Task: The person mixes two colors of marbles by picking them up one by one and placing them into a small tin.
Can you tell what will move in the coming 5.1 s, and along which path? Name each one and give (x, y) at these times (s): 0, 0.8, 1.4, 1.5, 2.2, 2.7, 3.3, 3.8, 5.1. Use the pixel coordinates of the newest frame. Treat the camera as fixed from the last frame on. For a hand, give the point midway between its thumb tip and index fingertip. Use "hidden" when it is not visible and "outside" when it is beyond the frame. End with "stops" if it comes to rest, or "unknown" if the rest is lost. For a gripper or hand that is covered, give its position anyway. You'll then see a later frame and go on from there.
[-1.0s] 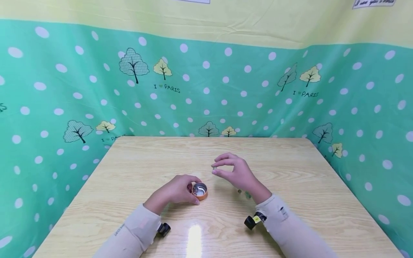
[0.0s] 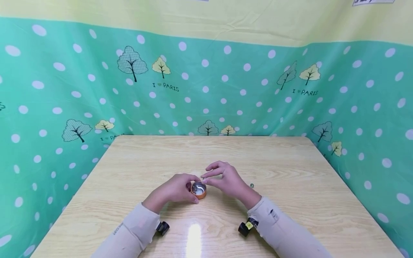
clear green glass marble: (204, 179) (200, 183) (199, 184) (199, 184) (199, 192) (199, 192) (199, 192) (199, 192) hidden
right hand: (200, 181) (197, 186) (197, 187) (197, 187) (197, 188) (201, 183) (207, 186) (216, 187) (237, 179)

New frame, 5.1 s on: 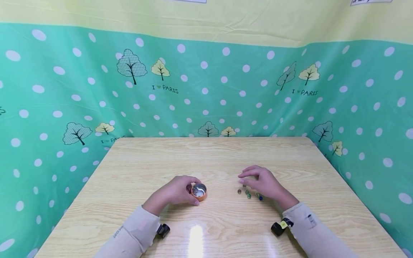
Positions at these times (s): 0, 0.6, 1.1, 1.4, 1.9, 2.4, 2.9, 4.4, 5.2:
green glass marble: (244, 186) (244, 184) (244, 184) (244, 184) (245, 184) (244, 183) (239, 177) (211, 176) (202, 182)
right hand: (238, 181) (240, 185) (241, 185) (241, 185) (241, 185) (241, 184) (236, 179) (207, 179) (198, 184)

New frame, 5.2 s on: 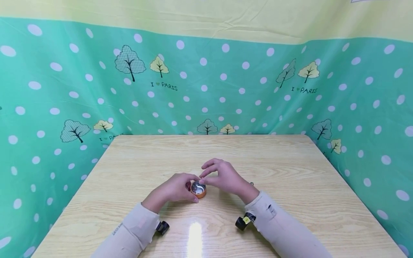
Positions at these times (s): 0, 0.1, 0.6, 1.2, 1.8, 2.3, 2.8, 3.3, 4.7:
green glass marble: (201, 179) (201, 180) (200, 182) (199, 191) (199, 191) hidden hidden hidden hidden
right hand: (197, 182) (197, 182) (196, 184) (196, 185) (196, 186) (200, 185) (203, 185) (210, 186) (232, 187)

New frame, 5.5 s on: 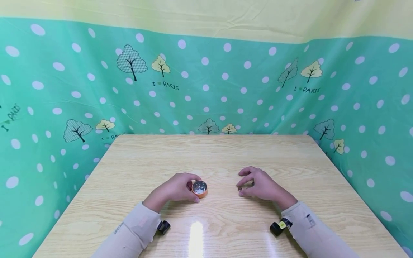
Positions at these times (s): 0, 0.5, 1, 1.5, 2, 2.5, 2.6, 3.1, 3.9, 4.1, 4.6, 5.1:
brownish glass marble: (239, 188) (239, 188) (239, 189) (239, 189) (236, 187) (231, 185) (230, 184) (224, 181) (215, 179) (212, 179) (209, 181) (205, 183)
right hand: (236, 192) (236, 192) (236, 192) (235, 191) (234, 190) (228, 188) (227, 187) (221, 185) (212, 182) (209, 182) (205, 183) (202, 186)

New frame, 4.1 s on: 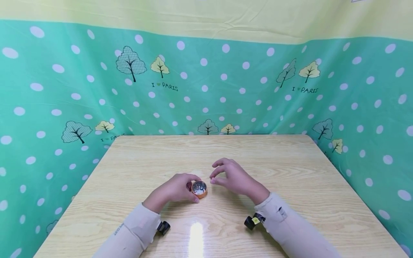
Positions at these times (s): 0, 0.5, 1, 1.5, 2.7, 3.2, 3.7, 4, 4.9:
brownish glass marble: (212, 179) (208, 181) (205, 183) (204, 184) hidden hidden hidden hidden hidden
right hand: (209, 182) (204, 183) (201, 186) (200, 187) (201, 188) (209, 187) (216, 185) (222, 184) (238, 181)

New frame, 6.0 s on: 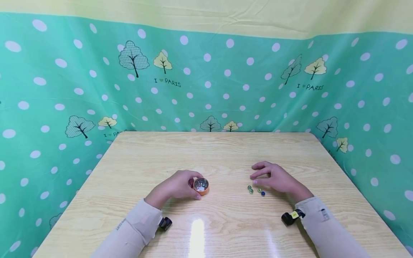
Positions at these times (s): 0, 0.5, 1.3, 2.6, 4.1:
green glass marble: (254, 181) (255, 182) (254, 181) (248, 176) (224, 174)
right hand: (251, 181) (251, 183) (252, 183) (244, 177) (221, 176)

